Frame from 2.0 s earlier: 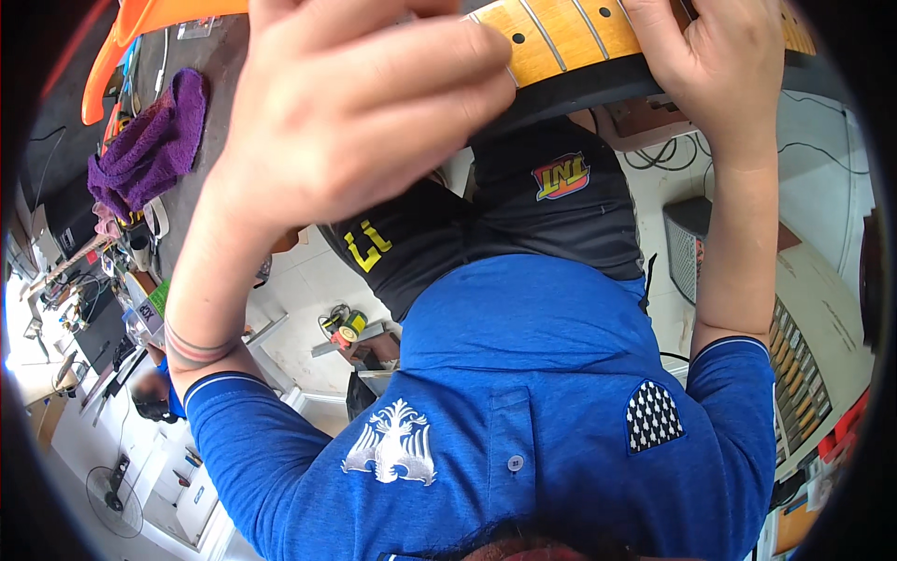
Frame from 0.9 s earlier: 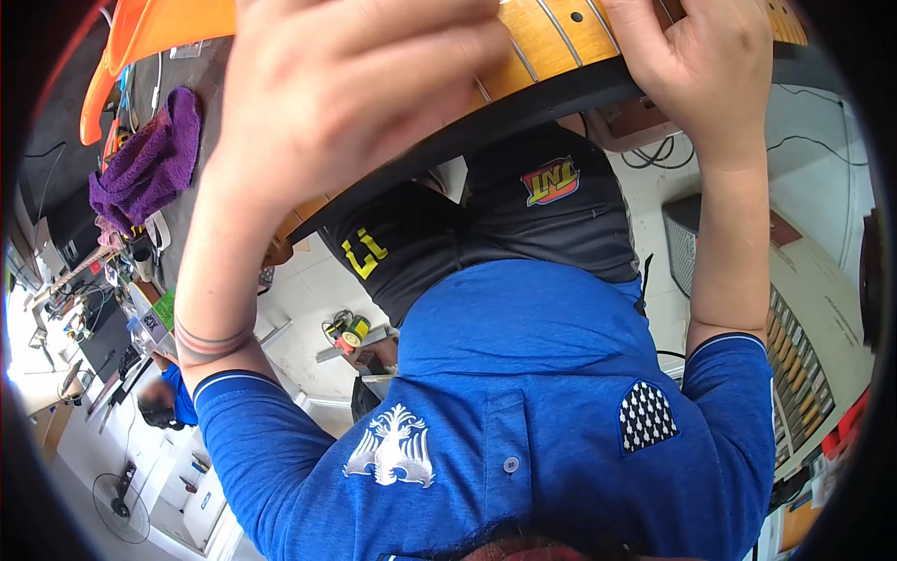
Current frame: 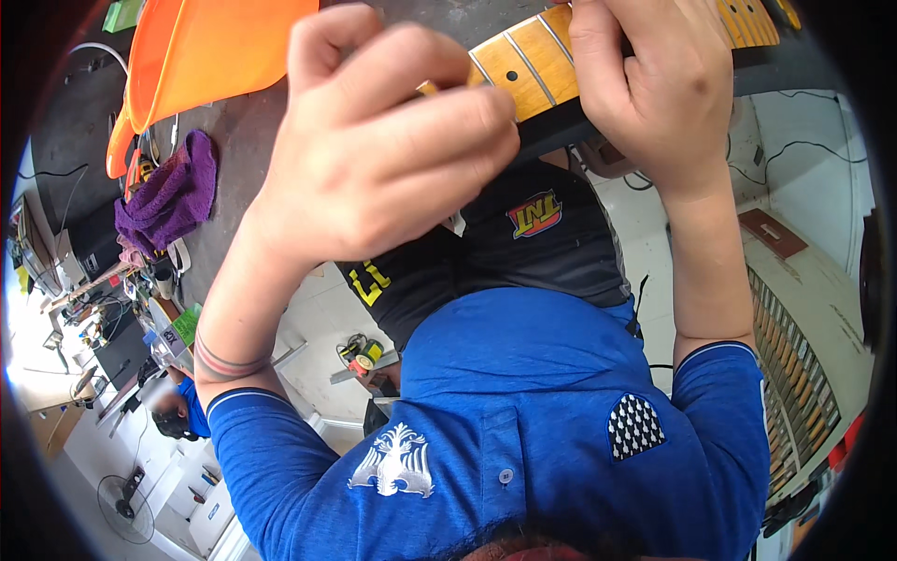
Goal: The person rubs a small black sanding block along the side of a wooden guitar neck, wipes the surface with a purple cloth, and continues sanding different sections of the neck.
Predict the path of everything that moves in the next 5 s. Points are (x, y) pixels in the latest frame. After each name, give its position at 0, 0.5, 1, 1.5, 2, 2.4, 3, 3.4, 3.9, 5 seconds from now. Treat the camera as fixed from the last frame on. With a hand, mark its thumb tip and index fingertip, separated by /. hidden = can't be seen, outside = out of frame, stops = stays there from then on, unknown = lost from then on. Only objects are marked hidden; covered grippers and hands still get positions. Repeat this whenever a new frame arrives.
left hand: (455, 171)/(506, 131) (393, 58)/(422, 38) (467, 105)/(514, 72) (462, 102)/(510, 61) (489, 47)/(526, 21) (496, 86)/(543, 56) (496, 96)/(546, 66) (484, 97)/(544, 69) (499, 113)/(552, 83) (496, 136)/(558, 109)

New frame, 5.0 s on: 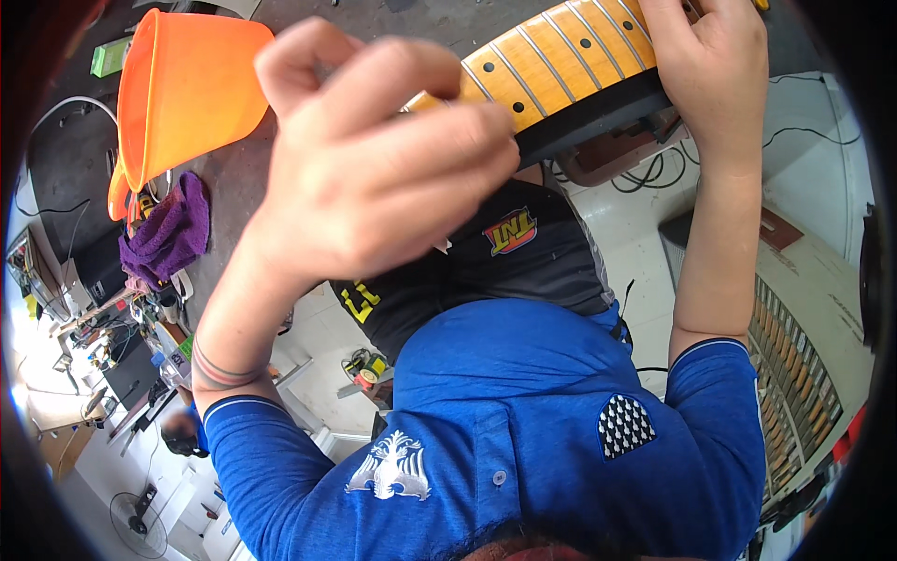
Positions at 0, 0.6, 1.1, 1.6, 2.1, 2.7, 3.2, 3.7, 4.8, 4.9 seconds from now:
left hand: (447, 172)/(502, 141) (442, 155)/(487, 121) (452, 177)/(499, 151) (459, 169)/(502, 137) (429, 84)/(452, 65) (383, 45)/(404, 24) (371, 51)/(382, 40) (487, 131)/(538, 104) (454, 121)/(505, 90) (460, 134)/(512, 103)

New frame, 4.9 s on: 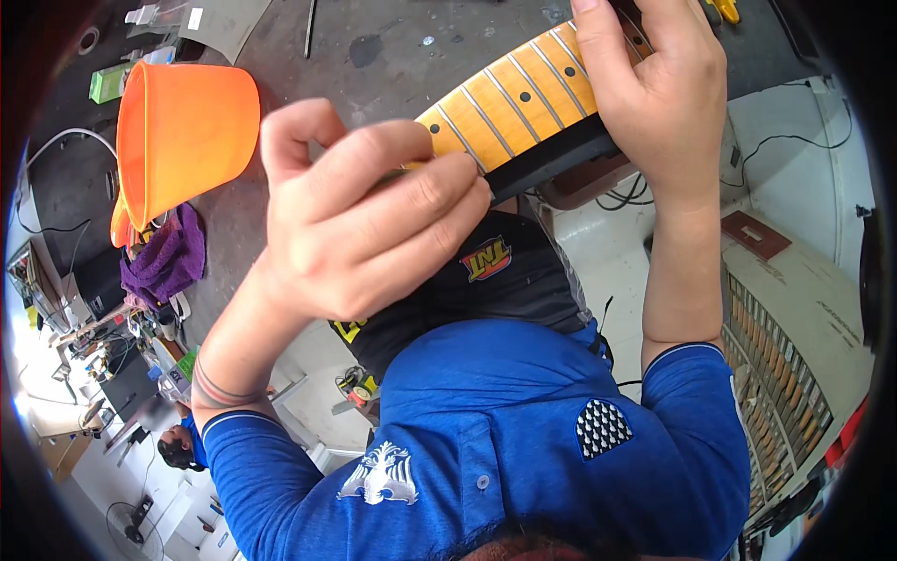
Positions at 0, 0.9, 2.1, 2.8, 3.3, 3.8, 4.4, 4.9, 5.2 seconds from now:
small black sanding pad: hidden hidden (447, 138) (450, 131) hidden hidden (426, 105) hidden hidden
left hand: (413, 186)/(453, 158) (414, 198)/(461, 174) (418, 183)/(454, 160) (408, 176)/(449, 154) (401, 180)/(450, 158) (413, 199)/(460, 182) (386, 131)/(408, 103) (415, 193)/(454, 160) (422, 199)/(461, 176)

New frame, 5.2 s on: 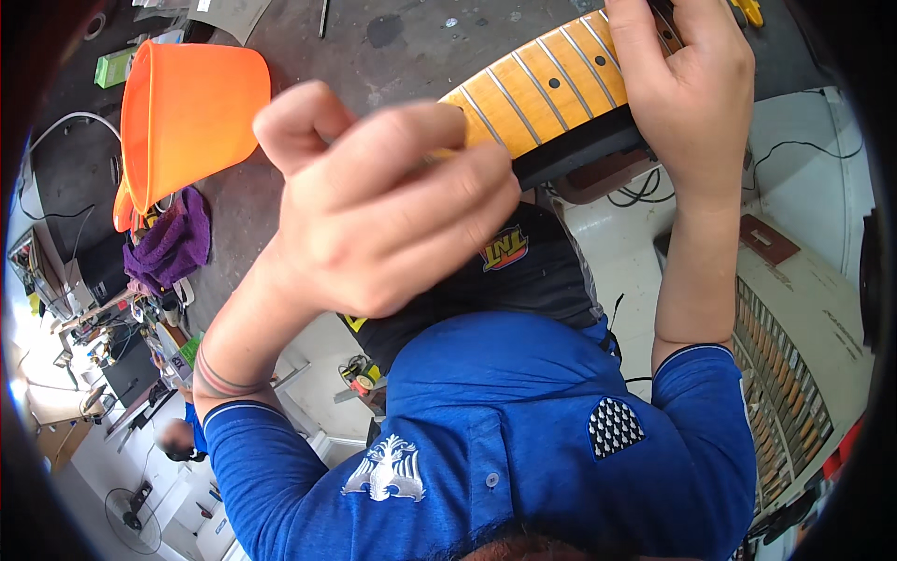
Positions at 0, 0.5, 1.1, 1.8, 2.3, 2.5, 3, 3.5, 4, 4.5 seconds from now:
small black sanding pad: hidden hidden hidden (445, 75) (514, 96) (520, 98) (514, 82) (518, 86) hidden hidden
left hand: (441, 186)/(485, 162) (440, 185)/(488, 165) (419, 124)/(460, 103) (408, 83)/(438, 57) (477, 113)/(523, 97) (477, 111)/(525, 89) (477, 92)/(515, 74) (475, 88)/(511, 79) (477, 135)/(528, 107) (482, 117)/(521, 81)

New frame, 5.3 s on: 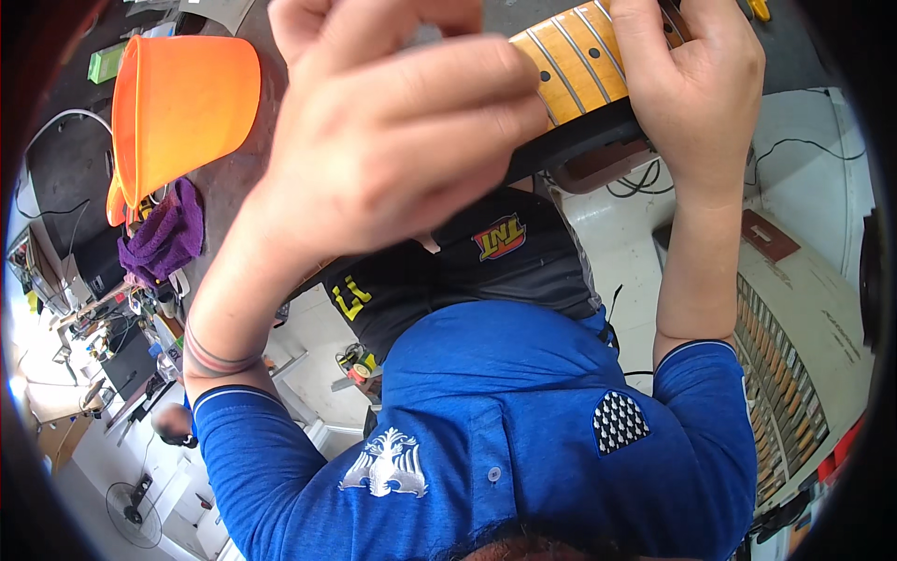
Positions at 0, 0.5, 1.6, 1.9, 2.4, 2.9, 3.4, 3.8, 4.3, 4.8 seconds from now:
small black sanding pad: hidden hidden hidden (489, 20) (546, 2) outside outside outside (543, 287) (452, 321)
left hand: (470, 100)/(503, 70) (473, 121)/(517, 88) (461, 64)/(500, 37) (437, 42)/(475, 16) (498, 6)/outside (613, 57)/(652, 40) (611, 78)/(653, 63) outside (505, 304)/(532, 308) (416, 343)/(406, 324)
right hand: outside outside outside (724, 17)/(713, 5) (702, 16)/(697, 10) (701, 30)/(692, 19) (702, 46)/(696, 33) (706, 48)/(709, 45) (589, 260)/(592, 240) (504, 296)/(503, 282)

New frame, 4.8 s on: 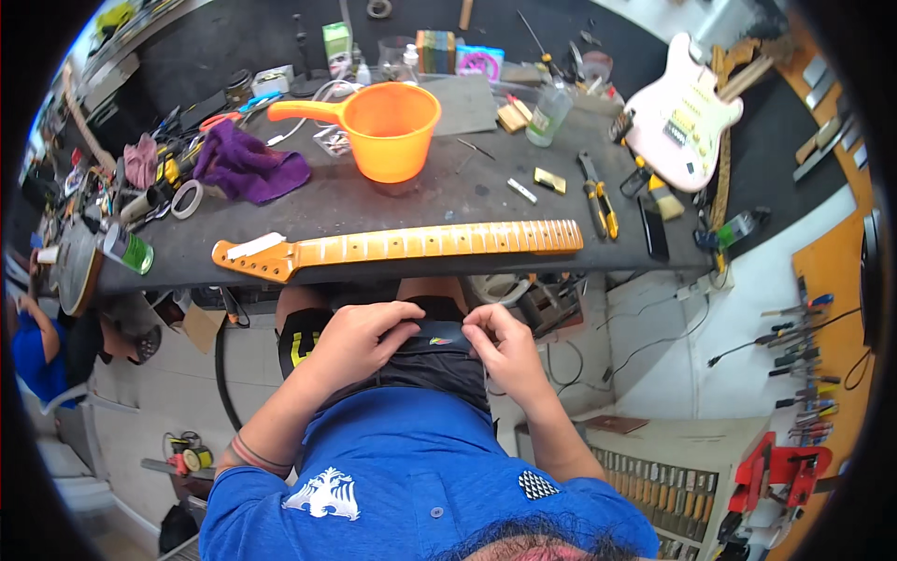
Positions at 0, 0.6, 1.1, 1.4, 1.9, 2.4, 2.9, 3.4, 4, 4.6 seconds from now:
small black sanding pad: (439, 334) (441, 39) (416, 92) hidden hidden hidden hidden hidden hidden hidden
purple cloth: (248, 165) (248, 165) (248, 165) (248, 165) (226, 113) (574, 296) (389, 240) (475, 230) (449, 229) (379, 241)
left hand: (418, 332)/(424, 313) (296, 359)/(298, 361) (295, 348)/(289, 356) (229, 235)/(229, 214) (210, 110)/(212, 100) (439, 363)/(478, 348) (316, 274)/(316, 213) (313, 277)/(309, 209) (311, 276)/(294, 204) (304, 276)/(289, 207)
right hand: (470, 333)/(470, 328) (471, 45)/(461, 32) (427, 87)/(413, 85) (463, 226)/(436, 215) (416, 277)/(394, 268) (615, 278)/(582, 261) (353, 289)/(358, 273) (452, 281)/(449, 254) (445, 276)/(441, 245) (366, 278)/(354, 247)

